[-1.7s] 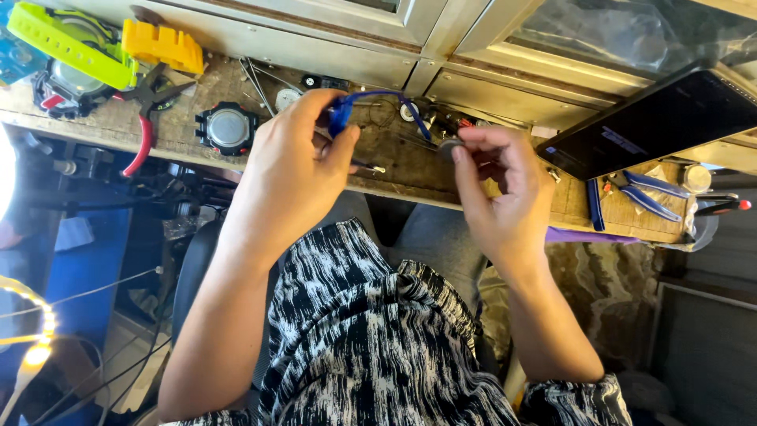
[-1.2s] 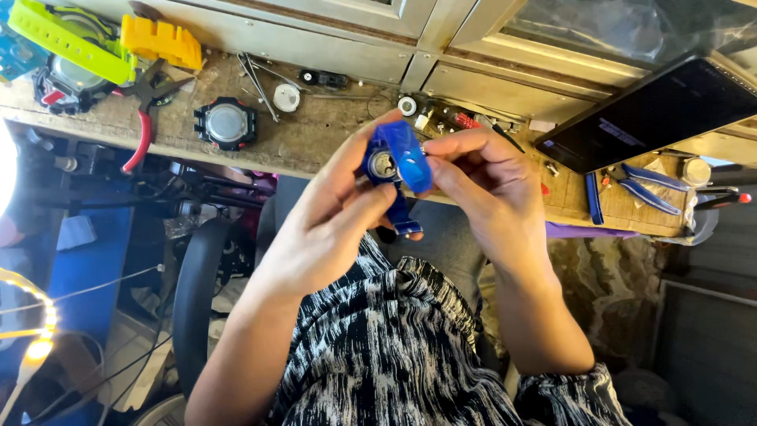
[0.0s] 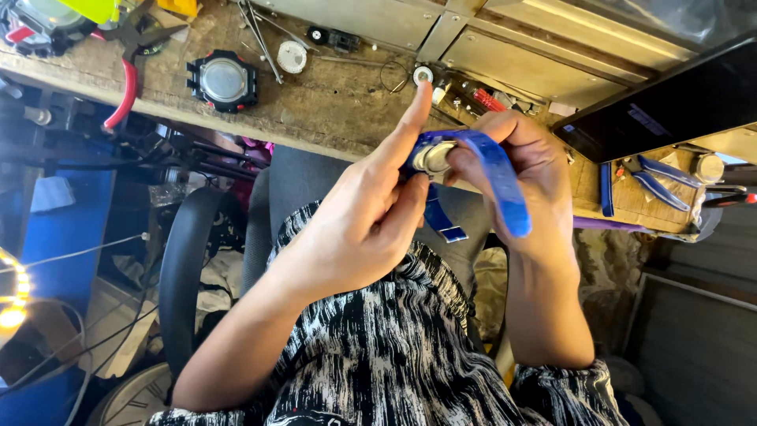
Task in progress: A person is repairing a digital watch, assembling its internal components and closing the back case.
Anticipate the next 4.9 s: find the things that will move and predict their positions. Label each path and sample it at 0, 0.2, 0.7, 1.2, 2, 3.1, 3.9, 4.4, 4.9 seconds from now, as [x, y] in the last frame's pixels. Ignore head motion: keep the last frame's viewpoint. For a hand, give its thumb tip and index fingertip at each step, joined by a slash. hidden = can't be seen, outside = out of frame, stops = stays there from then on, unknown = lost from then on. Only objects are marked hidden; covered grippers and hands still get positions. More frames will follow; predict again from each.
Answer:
blue wristwatch: [431, 155] [434, 154] [433, 147] [438, 159] [456, 152] [407, 121] [359, 99] [377, 100] [385, 101]
round metal case back: [439, 156] [438, 157] [436, 148] [440, 164] [457, 157] [407, 121] [359, 100] [377, 100] [385, 100]
metal tweezers: hidden hidden hidden hidden hidden hidden [465, 116] [518, 145] [473, 138]
left hand: [427, 182]/[429, 80] [428, 183]/[435, 84] [437, 173]/[438, 78] [430, 167]/[463, 96] [451, 177]/[470, 124] [394, 155]/[344, 139] [377, 131]/[355, 125] [381, 127]/[378, 113] [385, 130]/[386, 112]
right hand: [452, 154]/[464, 160] [457, 155]/[465, 153] [453, 151]/[460, 140] [461, 178]/[461, 152] [466, 173]/[478, 142] [444, 131]/[436, 90] [463, 132]/[475, 112] [519, 154]/[525, 137] [473, 144]/[478, 132]

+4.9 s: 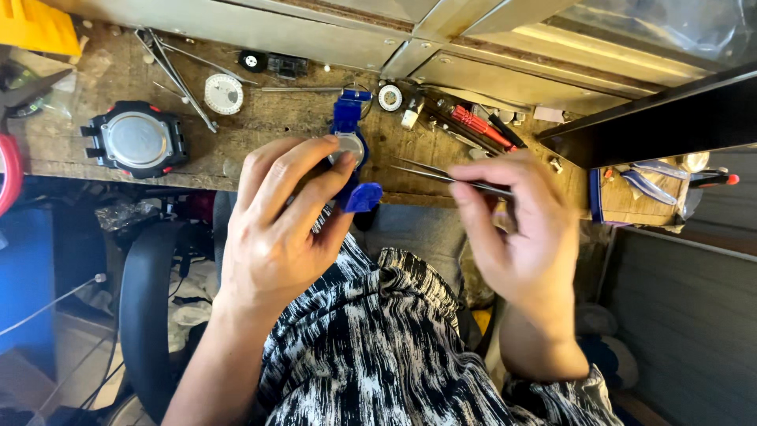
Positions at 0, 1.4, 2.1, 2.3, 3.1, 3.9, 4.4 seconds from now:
blue wristwatch: [348, 150] [364, 154] stops
round metal case back: [348, 149] [366, 154] stops
metal tweezers: [455, 180] [494, 170] [474, 172] [470, 173] [462, 175] [441, 198] [439, 200]
left hand: [352, 186]/[351, 164] [404, 192]/[368, 150] [400, 189]/[364, 151] [400, 191]/[366, 150] [399, 190]/[366, 153] [397, 194]/[366, 162] [395, 193]/[362, 166]
right hand: [456, 185]/[461, 172] [466, 165]/[472, 154] [451, 152]/[460, 153] [443, 153]/[456, 154] [435, 153]/[446, 156] [418, 185]/[432, 192] [414, 185]/[427, 193]

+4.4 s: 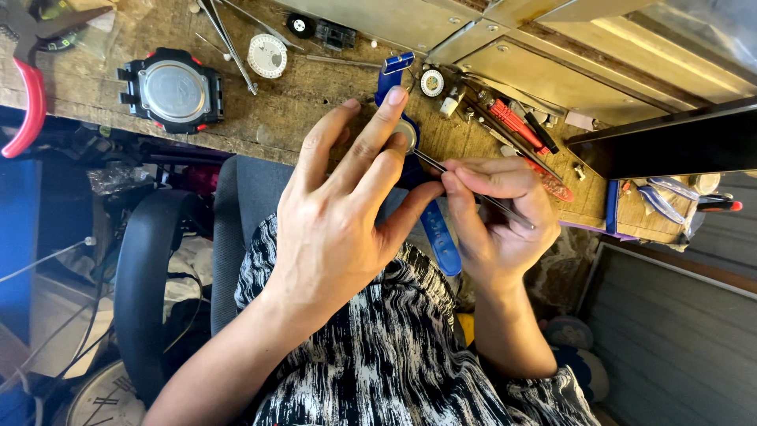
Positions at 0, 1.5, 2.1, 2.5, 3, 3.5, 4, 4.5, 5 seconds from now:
metal tweezers: [475, 191] [522, 193] [507, 190] [503, 193] [505, 194] [501, 189] [501, 192] [492, 195] [507, 185]
left hand: [433, 179]/[403, 147] [440, 178]/[407, 137] [444, 180]/[409, 135] [443, 179]/[410, 139] [445, 179]/[409, 137] [442, 177]/[410, 141] [443, 177]/[408, 142] [440, 176]/[410, 141] [442, 177]/[416, 131]
right hand: [450, 174]/[464, 182] [493, 170]/[506, 173] [482, 170]/[495, 169] [475, 174]/[487, 176] [476, 174]/[491, 177] [478, 168]/[488, 172] [476, 168]/[488, 175] [467, 171]/[479, 178] [479, 166]/[496, 169]

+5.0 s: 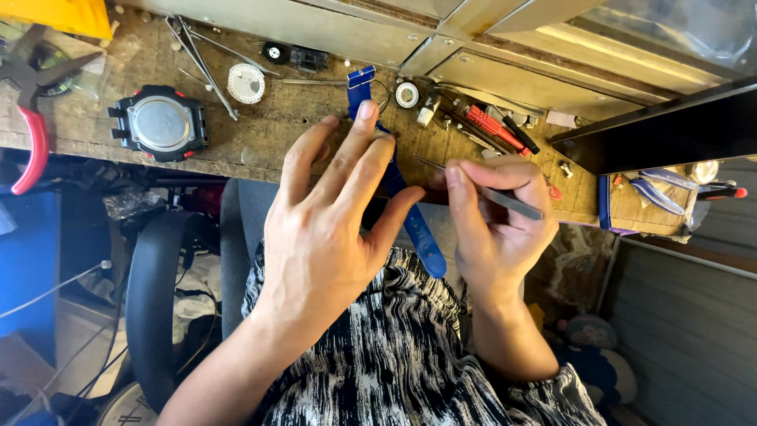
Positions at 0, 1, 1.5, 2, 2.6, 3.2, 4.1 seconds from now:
metal tweezers: [483, 189] [464, 185] [455, 190] [453, 192] [454, 194] [489, 191] [472, 174]
left hand: [417, 186]/[387, 144] [416, 189]/[391, 147] [410, 189]/[384, 143] [407, 188]/[386, 148] [407, 188]/[387, 158] [419, 188]/[388, 162] [417, 189]/[385, 169]
right hand: [454, 172]/[470, 175] [437, 171]/[451, 172] [427, 178]/[441, 182] [426, 179]/[439, 186] [428, 180]/[439, 186] [461, 178]/[479, 183] [494, 121]/[494, 117]

